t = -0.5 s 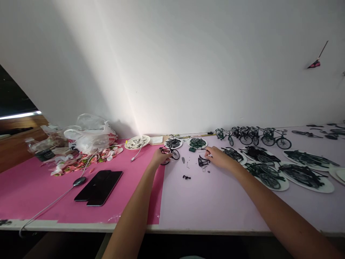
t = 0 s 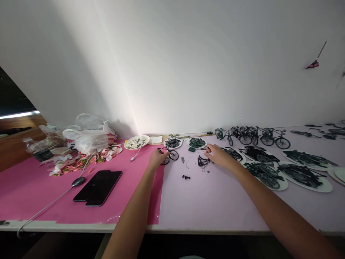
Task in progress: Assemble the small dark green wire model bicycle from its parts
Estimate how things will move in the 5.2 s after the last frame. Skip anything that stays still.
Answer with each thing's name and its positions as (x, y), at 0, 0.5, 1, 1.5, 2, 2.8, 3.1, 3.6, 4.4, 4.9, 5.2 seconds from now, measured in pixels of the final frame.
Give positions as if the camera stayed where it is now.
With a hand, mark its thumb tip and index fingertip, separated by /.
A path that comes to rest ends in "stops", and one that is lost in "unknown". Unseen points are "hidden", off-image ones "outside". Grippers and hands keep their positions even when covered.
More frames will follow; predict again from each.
small wire pedal crank: (187, 165) (187, 165) (187, 165) (187, 165) (187, 160) (187, 153) (185, 152) stops
right hand: (205, 153)/(208, 154) (217, 153)/(214, 152) (215, 160)/(215, 158) (213, 153)/(215, 151) (195, 161)/(203, 159) (196, 162)/(201, 161) (189, 167)/(193, 166) (190, 167)/(193, 165) (192, 168)/(196, 167) (193, 167)/(194, 168) (192, 163)/(194, 164)

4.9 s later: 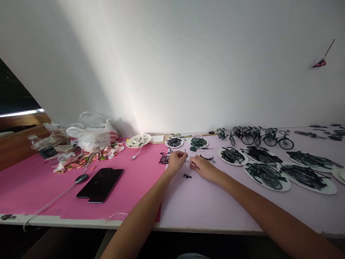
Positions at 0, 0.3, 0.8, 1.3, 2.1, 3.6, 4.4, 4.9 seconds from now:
small wire pedal crank: (185, 152) (185, 153) (195, 156) (196, 156) (195, 156) (195, 155) (195, 157) (193, 155)
left hand: (186, 154)/(186, 158) (186, 155)/(187, 155) (198, 160)/(199, 159) (199, 160)/(199, 159) (199, 160)/(199, 160) (197, 156)/(197, 160) (197, 159)/(198, 160) (195, 157)/(194, 154)
right hand: (194, 167)/(195, 168) (193, 162)/(195, 164) (198, 154)/(201, 156) (198, 153)/(202, 155) (198, 155)/(203, 156) (198, 154)/(200, 157) (196, 156)/(201, 155) (198, 150)/(202, 156)

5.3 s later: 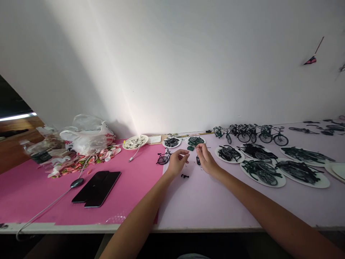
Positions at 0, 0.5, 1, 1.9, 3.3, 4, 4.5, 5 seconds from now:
right hand: (197, 148)/(196, 150) (193, 152)/(193, 154) (193, 152)/(193, 154) (193, 152)/(195, 157) (192, 153)/(197, 159) (193, 151)/(198, 160) (194, 150)/(197, 153) (197, 151)/(196, 151)

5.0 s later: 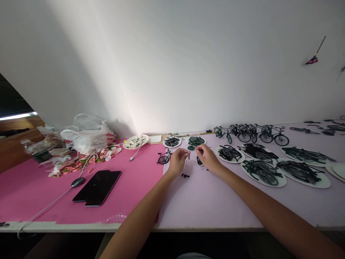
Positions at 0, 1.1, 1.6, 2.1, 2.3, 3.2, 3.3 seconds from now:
right hand: (197, 150)/(196, 151) (197, 152)/(197, 152) (196, 152)/(195, 152) (196, 152)/(195, 151) (196, 152)/(196, 152) (195, 152)/(196, 156) (195, 151)/(197, 158)

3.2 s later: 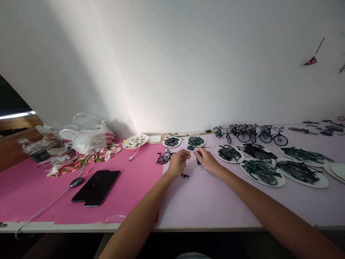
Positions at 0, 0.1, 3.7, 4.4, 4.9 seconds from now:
dark wire bicycle frame with front wheel: (166, 156) (166, 156) (167, 148) (179, 148) (175, 145)
left hand: (187, 156)/(190, 156) (187, 156)/(190, 156) (165, 148)/(163, 148) (178, 151)/(178, 152) (185, 150)/(183, 147)
right hand: (194, 152)/(196, 156) (195, 151)/(196, 158) (187, 162)/(187, 163) (187, 162)/(187, 162) (191, 153)/(192, 155)

